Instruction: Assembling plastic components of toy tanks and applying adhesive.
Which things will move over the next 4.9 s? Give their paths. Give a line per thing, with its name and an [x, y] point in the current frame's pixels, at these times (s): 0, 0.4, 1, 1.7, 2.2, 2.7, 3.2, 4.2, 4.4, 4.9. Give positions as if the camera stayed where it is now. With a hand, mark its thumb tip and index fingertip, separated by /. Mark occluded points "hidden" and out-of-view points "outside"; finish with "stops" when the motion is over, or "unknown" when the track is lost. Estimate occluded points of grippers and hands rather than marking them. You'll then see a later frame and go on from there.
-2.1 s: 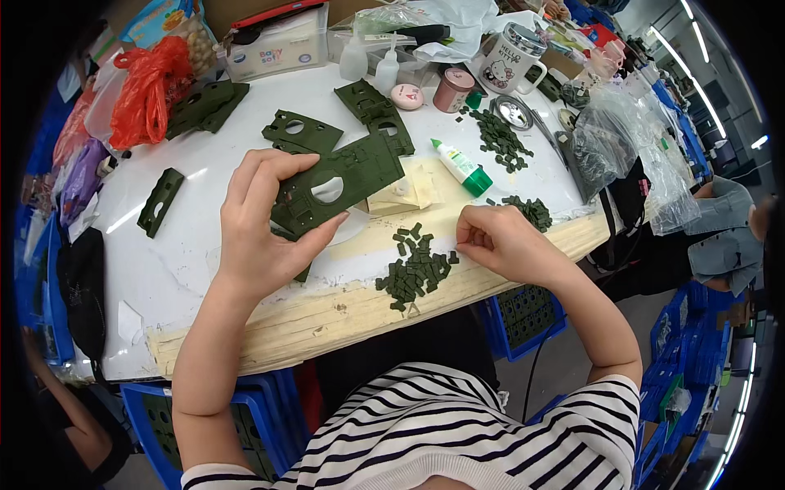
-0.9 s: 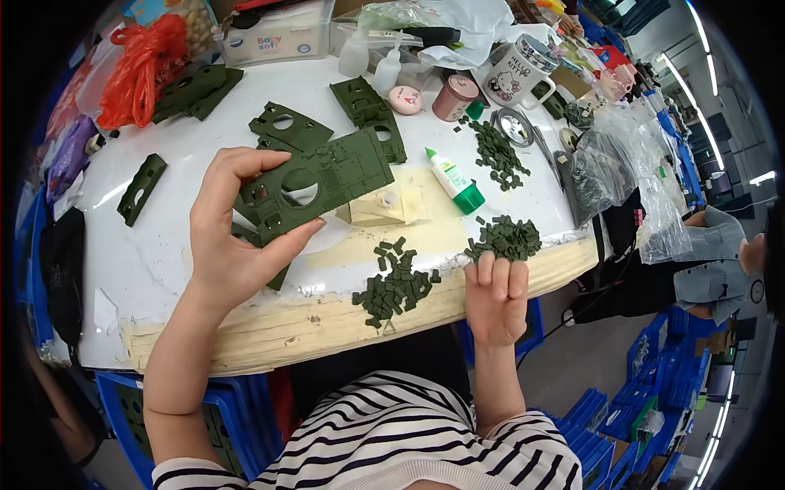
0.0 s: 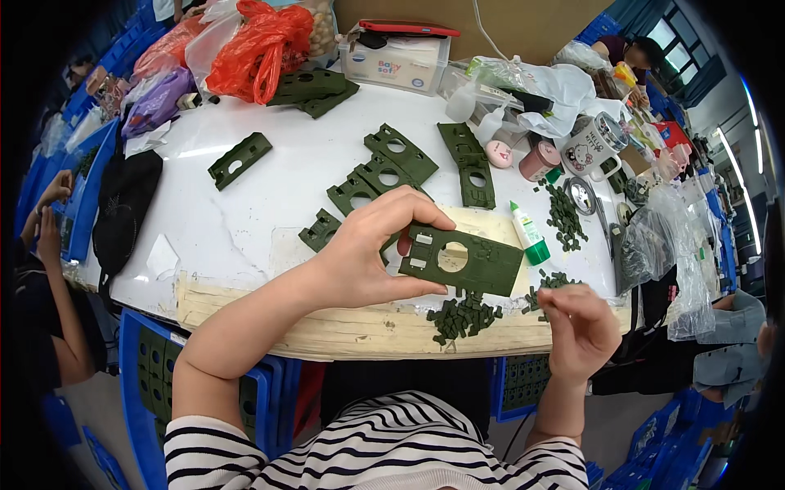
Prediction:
green toy tank hull: [461, 260] [452, 239] [440, 246] [438, 243] [436, 243] [435, 243] [436, 243] [391, 219] [395, 207] [397, 193]
small green plastic hatch piece: [541, 294] [478, 199] [451, 222] [438, 228] [434, 229] [431, 230] [431, 231] hidden hidden hidden
left hand: [434, 291]/[446, 227] [425, 272]/[432, 180] [437, 253]/[441, 182] [434, 266]/[440, 188] [435, 269]/[438, 190] [433, 269]/[440, 190] [437, 271]/[443, 192] [358, 163]/[394, 165] [354, 151]/[405, 159] [409, 242]/[420, 161]
right hand: [546, 304]/[554, 298] [484, 203]/[485, 191] [461, 230]/[462, 220] [444, 239]/[449, 233] [440, 240]/[445, 234] [437, 241]/[447, 235] [438, 241]/[451, 235] [546, 275]/[551, 275] [547, 280]/[553, 279] [571, 248]/[570, 239]

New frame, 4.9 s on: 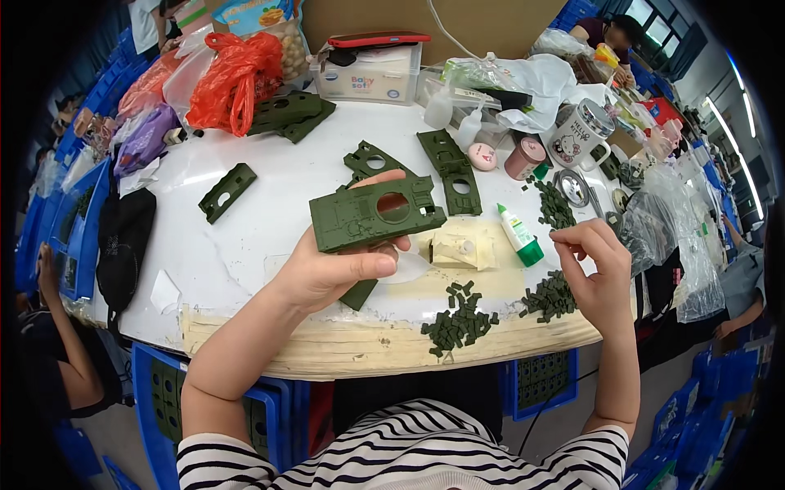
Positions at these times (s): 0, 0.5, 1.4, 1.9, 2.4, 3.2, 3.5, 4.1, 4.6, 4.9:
green toy tank hull: [375, 213] [378, 219] [384, 234] [385, 235] [376, 222] [379, 228] [396, 209] [291, 183] [289, 190] [285, 190]
green toy tank hull: [358, 293] [358, 293] [358, 293] [358, 293] [358, 293] [358, 293] [358, 293] [358, 293] [330, 271] [322, 273]
small green plastic hatch piece: [551, 234] [442, 235] [436, 258] [433, 259] [423, 243] hidden hidden hidden hidden hidden
left hand: [389, 262]/[397, 178] [400, 245]/[400, 192] [403, 268]/[409, 212] [403, 269]/[410, 212] [396, 253]/[402, 196] [396, 266]/[404, 194] [393, 232]/[402, 178] [284, 177]/[290, 167] [277, 180]/[272, 175] [282, 145]/[278, 153]
right hand: [563, 246]/[562, 238] [452, 242]/[457, 232] [447, 261]/[452, 256] [444, 260]/[456, 252] [445, 259]/[436, 242] [436, 268]/[439, 201] [435, 260]/[451, 202] [440, 243]/[451, 200] [366, 319]/[394, 287] [357, 305]/[386, 277]

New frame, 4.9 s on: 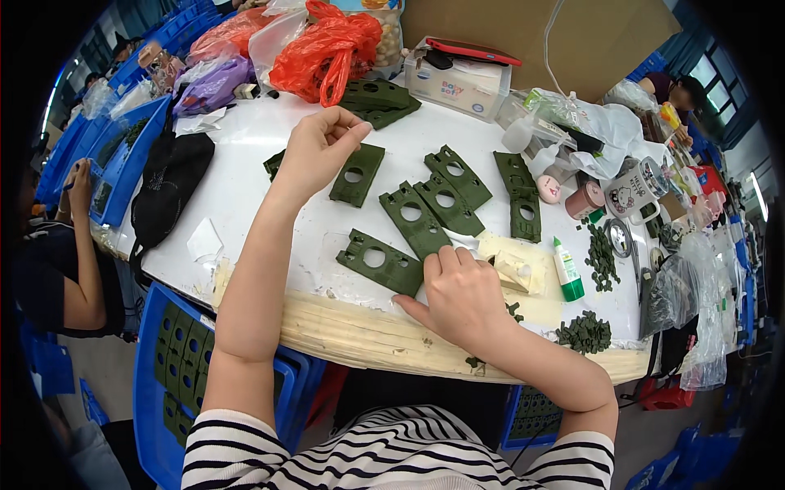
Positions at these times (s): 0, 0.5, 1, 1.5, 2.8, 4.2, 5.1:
green toy tank hull: [380, 262] [476, 238] [482, 266] [473, 252] [476, 268] stops
small green plastic cover piece: hidden hidden [593, 262] [600, 232] [508, 260] [504, 265] [520, 267]
left hand: [369, 129]/[361, 135] [431, 263]/[467, 153] [482, 313]/[499, 245] [481, 294]/[493, 231] [480, 301]/[495, 244] [484, 307]/[503, 253] [488, 310]/[505, 254]
right hand: [405, 300]/[440, 280] [488, 301]/[524, 279] [598, 267]/[602, 262] [603, 240]/[604, 238] [514, 272]/[516, 261] [508, 272]/[515, 269] [521, 271]/[531, 268]

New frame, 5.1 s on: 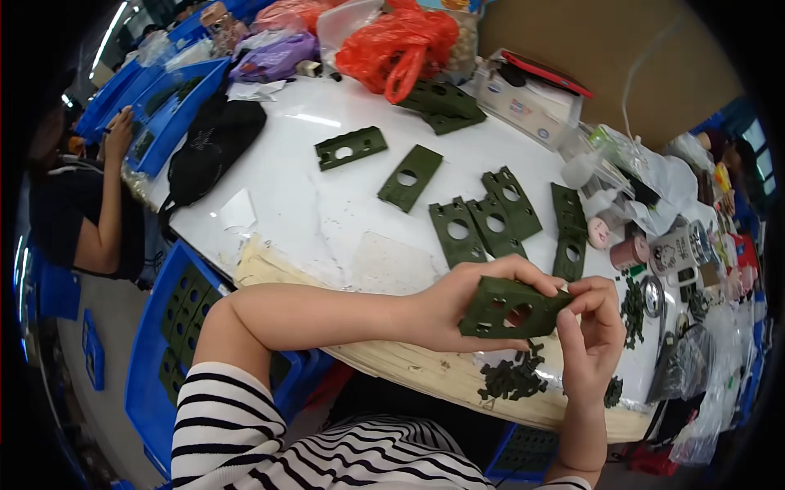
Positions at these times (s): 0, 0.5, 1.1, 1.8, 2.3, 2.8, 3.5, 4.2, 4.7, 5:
green toy tank hull: [515, 310] [511, 288] [505, 246] [507, 254] [511, 260] [511, 260] [520, 325] stops
small green plastic cover piece: [558, 311] [546, 285] hidden hidden hidden hidden hidden hidden hidden hidden
small green plastic hatch piece: hidden hidden hidden hidden [480, 368] [553, 325] [571, 304] [532, 317] [524, 317] [524, 316]
left hand: [517, 349]/[549, 297] [518, 331]/[539, 266] [519, 295]/[531, 218] [521, 298]/[533, 226] [522, 305]/[536, 237] [520, 304]/[537, 233] [518, 348]/[548, 296] [516, 362]/[548, 308] [515, 361]/[543, 317] [517, 362]/[548, 308]
right hand: [558, 316]/[569, 315] [546, 318]/[554, 290] [543, 348]/[552, 345] [521, 362]/[531, 359] [486, 375]/[501, 368] [560, 335]/[557, 321] [571, 314]/[573, 293] [535, 329]/[542, 321] [530, 328]/[537, 323] [528, 328]/[538, 324]

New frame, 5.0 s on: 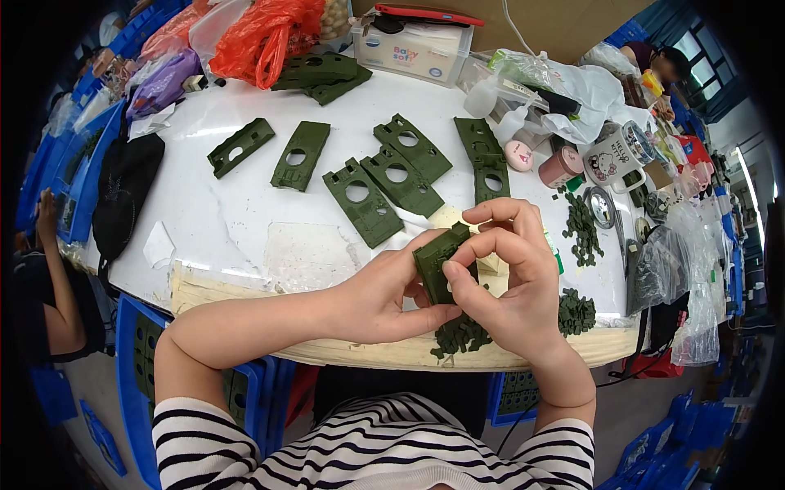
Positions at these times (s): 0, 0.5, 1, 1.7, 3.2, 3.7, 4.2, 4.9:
green toy tank hull: [444, 269] [450, 290] [433, 329] [418, 252] [405, 211] [409, 210] [411, 216] [412, 220]
small green plastic hatch piece: hidden hidden hidden hidden [510, 213] [466, 246] [456, 260] [453, 263]
left hand: [454, 313]/[471, 246] [452, 321]/[475, 267] [425, 294]/[454, 324] [440, 303]/[454, 219] [426, 235]/[432, 178] [427, 240]/[432, 181] [432, 253]/[437, 193] [431, 256]/[440, 196]
right hand: [453, 274]/[461, 266] [454, 277]/[474, 267] [468, 344]/[467, 273] [557, 306]/[564, 302] [504, 224]/[503, 206] [475, 253]/[478, 244] [469, 268]/[476, 261] [464, 268]/[474, 260]

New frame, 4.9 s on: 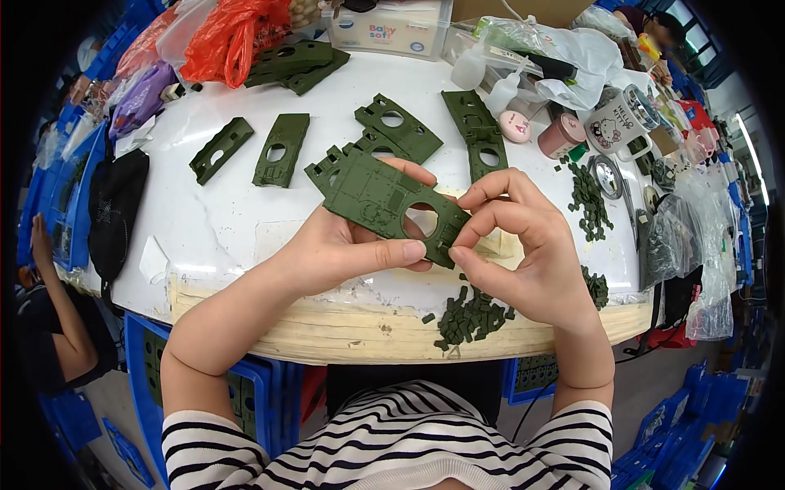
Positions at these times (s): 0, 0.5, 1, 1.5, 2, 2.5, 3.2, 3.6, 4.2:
green toy tank hull: [399, 208] [394, 211] [396, 212] [386, 203] [371, 197] [367, 198] [360, 201] [246, 101] [235, 156]
small green plastic hatch piece: [448, 251] [446, 252] [447, 253] [445, 245] [443, 230] [443, 228] [443, 235] hidden hidden
left hand: [421, 247]/[427, 178] [421, 252]/[426, 180] [422, 255]/[428, 182] [416, 248]/[422, 172] [412, 239]/[411, 155] [411, 244]/[410, 155] [414, 239]/[415, 146] [251, 100]/[268, 81] [232, 153]/[236, 133]
right hand: [461, 256]/[471, 246] [462, 257]/[473, 249] [460, 259]/[471, 248] [461, 266]/[471, 238] [457, 254]/[459, 232] [456, 249]/[458, 231] [450, 256]/[466, 230] [466, 241]/[485, 221] [470, 232]/[480, 223]

